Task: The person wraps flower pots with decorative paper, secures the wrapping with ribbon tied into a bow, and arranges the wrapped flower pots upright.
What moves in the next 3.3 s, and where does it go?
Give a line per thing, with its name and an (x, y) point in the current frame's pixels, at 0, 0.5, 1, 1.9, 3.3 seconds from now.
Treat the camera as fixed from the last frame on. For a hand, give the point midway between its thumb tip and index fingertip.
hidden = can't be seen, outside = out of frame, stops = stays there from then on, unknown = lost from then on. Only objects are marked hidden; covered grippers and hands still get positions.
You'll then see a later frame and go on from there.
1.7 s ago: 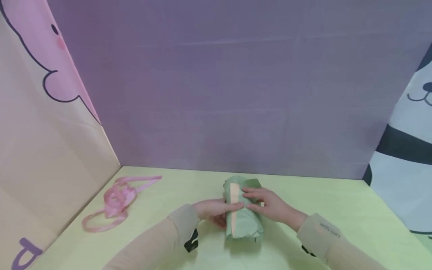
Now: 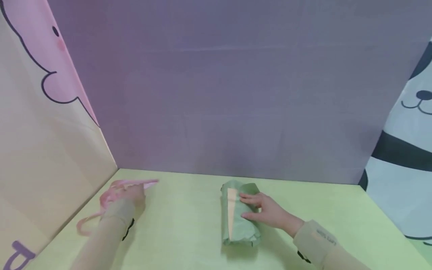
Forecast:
pink satin ribbon: hidden hidden (115, 200) (172, 194) (176, 193)

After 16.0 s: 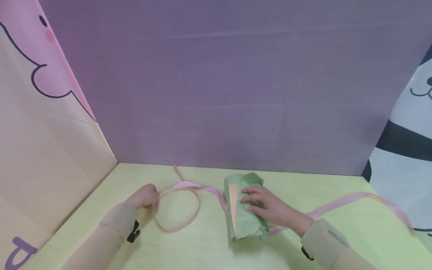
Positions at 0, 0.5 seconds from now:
left hand: (159, 199) (169, 187)

